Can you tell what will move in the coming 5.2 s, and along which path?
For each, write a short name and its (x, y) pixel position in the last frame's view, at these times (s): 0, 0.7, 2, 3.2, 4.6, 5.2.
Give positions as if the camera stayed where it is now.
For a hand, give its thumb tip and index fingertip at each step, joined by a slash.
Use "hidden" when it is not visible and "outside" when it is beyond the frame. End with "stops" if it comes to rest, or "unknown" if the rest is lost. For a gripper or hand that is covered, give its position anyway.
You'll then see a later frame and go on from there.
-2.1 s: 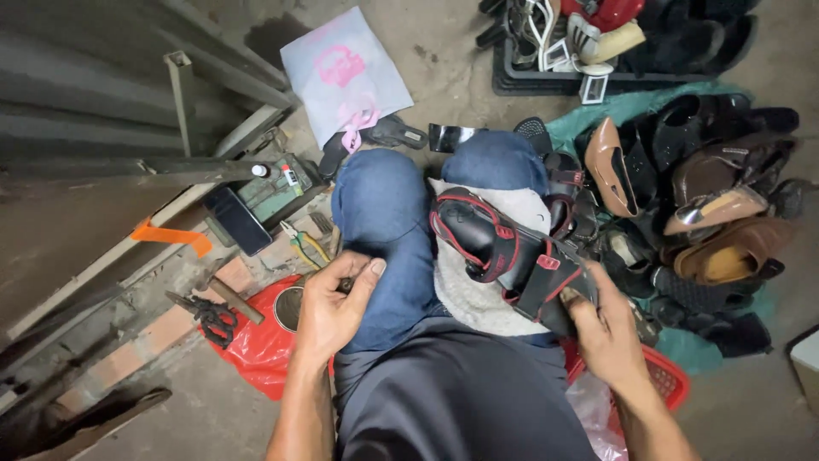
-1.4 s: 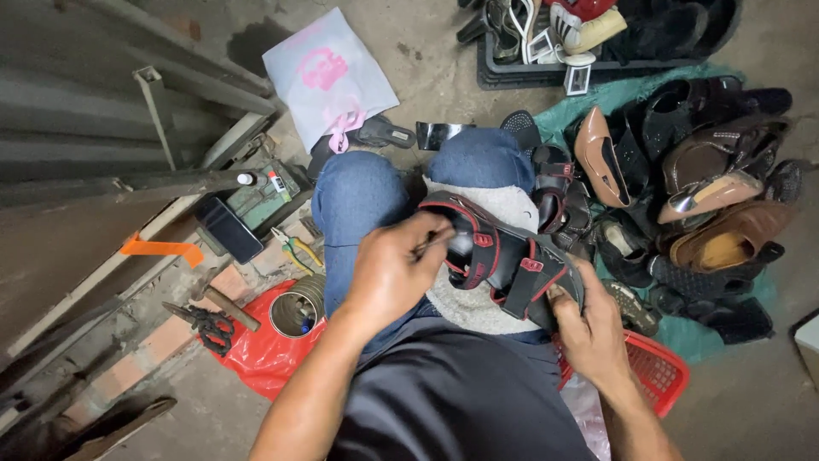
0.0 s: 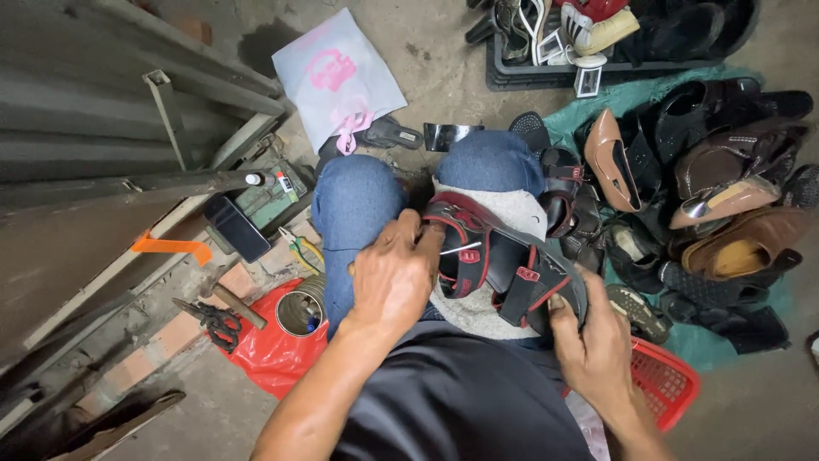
black sandal with red trim: (502, 260) (501, 259) (523, 258) (436, 278) (441, 269) (514, 273)
stitching awl: (448, 252) (454, 230) (90, 424) hidden hidden (334, 263)
black thread: hidden hidden hidden (498, 251) (520, 241) hidden
left hand: (418, 251)/(428, 240) (422, 218)/(433, 219) (131, 398)/(130, 391) (368, 261)/(388, 244) (393, 252)/(409, 231) (335, 300)/(332, 256)
right hand: (560, 304)/(565, 272) (558, 300)/(559, 268) (590, 293)/(585, 266) (506, 329)/(515, 294) (634, 239)/(628, 247) (579, 285)/(563, 264)

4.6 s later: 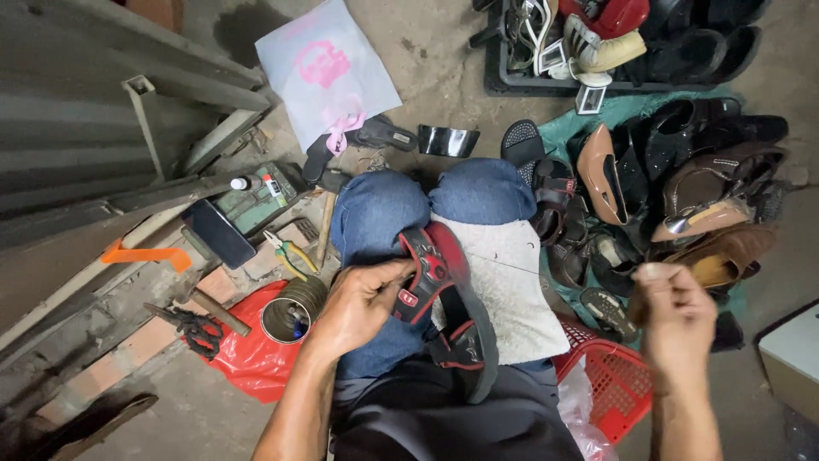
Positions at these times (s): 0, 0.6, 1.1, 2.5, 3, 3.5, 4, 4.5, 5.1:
black sandal with red trim: (450, 302) (520, 304) (535, 300) (475, 343) (495, 335) (487, 333) (447, 344) (424, 327) (430, 310)
stitching awl: hidden (348, 308) (455, 327) hidden hidden hidden hidden hidden hidden
black thread: (525, 269) hidden hidden (556, 282) (583, 284) (574, 282) (524, 286) (486, 307) hidden
left hand: (401, 283)/(417, 261) (349, 346)/(346, 301) (449, 360)/(472, 323) (413, 305)/(412, 303) (443, 297)/(454, 288) (444, 293)/(454, 281) (392, 301)/(414, 291) (385, 293)/(383, 293) (381, 279)/(387, 284)
right hand: (639, 278)/(631, 284) (585, 321)/(568, 297) (607, 305)/(596, 288) (494, 398)/(521, 320) (572, 451)/(519, 329) (545, 414)/(508, 333) (491, 416)/(494, 346) (498, 318)/(494, 312) (471, 283)/(454, 249)

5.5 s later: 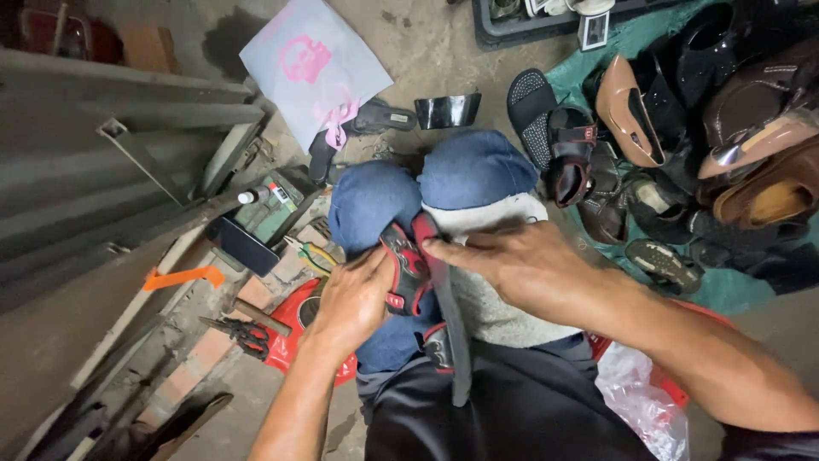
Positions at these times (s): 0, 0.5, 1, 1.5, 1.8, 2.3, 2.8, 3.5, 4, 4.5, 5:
black sandal with red trim: (435, 297) (442, 295) (441, 293) (432, 291) (436, 293) (440, 294) (469, 277) (497, 269) (488, 273) (473, 274) (463, 277)
stitching awl: hidden hidden hidden (357, 297) (360, 294) (367, 292) (381, 299) (405, 309) (417, 273) hidden hidden
left hand: (381, 292)/(389, 283) (398, 276)/(380, 287) (388, 276)/(378, 281) (380, 299)/(346, 314) (376, 294)/(346, 315) (386, 287)/(358, 314) (356, 297)/(358, 321) (422, 297)/(429, 288) (439, 274)/(431, 289) (424, 264)/(416, 289) (399, 251)/(399, 258)
right hand: (479, 250)/(428, 244) (486, 253)/(431, 246) (461, 254)/(414, 239) (462, 259)/(423, 239) (508, 308)/(511, 293) (506, 321)/(502, 331) (511, 351)/(517, 268) (574, 277)/(541, 258) (561, 294)/(544, 246) (530, 317)/(526, 254) (508, 330)/(514, 261)

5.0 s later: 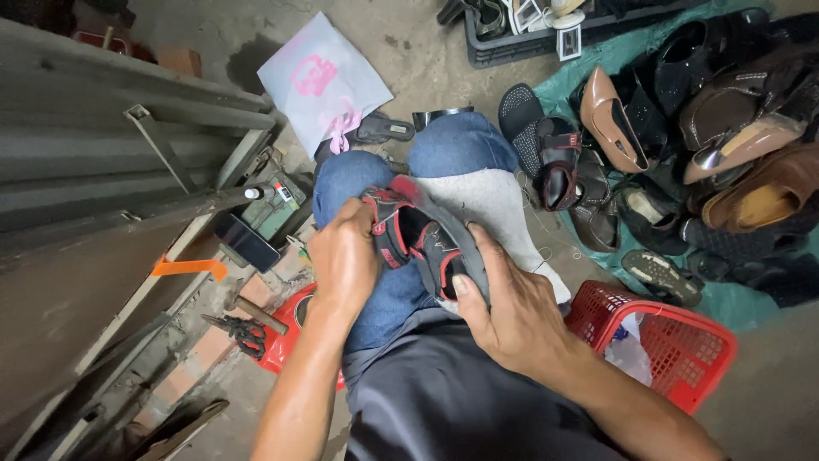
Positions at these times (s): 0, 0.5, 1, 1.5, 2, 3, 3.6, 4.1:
black sandal with red trim: (429, 243) (441, 232) (450, 224) (434, 225) (418, 256) (507, 250) (516, 240) (518, 238)
stitching awl: hidden hidden hidden (379, 250) (360, 256) (318, 269) (427, 265) (435, 257)
left hand: (375, 225)/(375, 233) (240, 313)/(236, 331) (127, 425)/(126, 424) (373, 241)/(365, 221) (357, 241)/(376, 229) (321, 292)/(322, 260) (432, 293)/(442, 256) (434, 284)/(445, 242)
right hand: (460, 279)/(469, 221) (496, 254)/(497, 212) (507, 226)/(502, 196) (484, 240)/(498, 231) (575, 210)/(588, 243) (569, 257)/(553, 249) (586, 232)/(575, 236) (588, 226)/(576, 220)

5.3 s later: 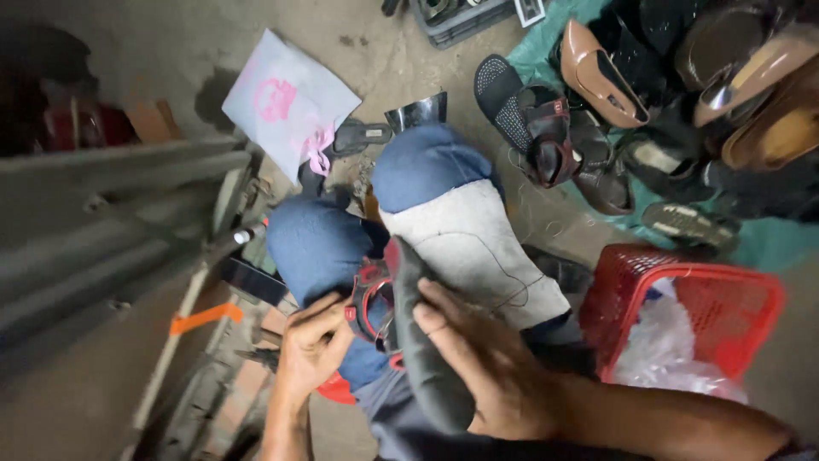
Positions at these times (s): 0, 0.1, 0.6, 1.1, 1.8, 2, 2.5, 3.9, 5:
black sandal with red trim: (412, 328) (406, 328) (411, 316) (411, 318) (344, 349) (347, 350) (360, 326) (365, 316) (386, 315)
black thread: (484, 248) (481, 239) (502, 229) (497, 227) (485, 305) (435, 289) (437, 276) (470, 278) hidden
left hand: (353, 314)/(352, 325) (356, 303)/(342, 325) (371, 285)/(383, 277) (384, 283)/(388, 270) (336, 309)/(342, 301) (345, 309)/(353, 299) (356, 293)/(346, 304) (351, 283)/(354, 272) (342, 294)/(345, 308)
right hand: (429, 399)/(424, 313) (428, 403)/(417, 318) (464, 386)/(418, 312) (457, 356)/(416, 315) (376, 427)/(340, 358) (377, 377)/(327, 351) (386, 348)/(351, 314) (399, 335)/(359, 298) (415, 300)/(397, 296)

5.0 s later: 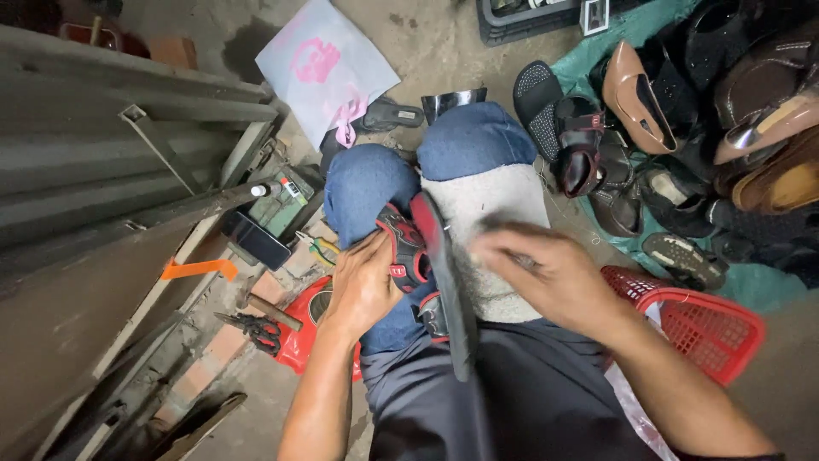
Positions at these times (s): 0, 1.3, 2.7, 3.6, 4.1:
black sandal with red trim: (435, 282) (439, 259) (442, 265) stops
stitching awl: hidden (358, 271) hidden (403, 240) (367, 246)
black thread: hidden hidden hidden (450, 230) (457, 248)
left hand: (393, 253)/(394, 269) (373, 278)/(353, 287) (360, 254)/(371, 279) (408, 228)/(406, 207) (409, 251)/(415, 246)
right hand: (487, 263)/(468, 257) (471, 232)/(413, 211) (486, 330)/(488, 249) (500, 283)/(458, 234) (499, 295)/(461, 250)

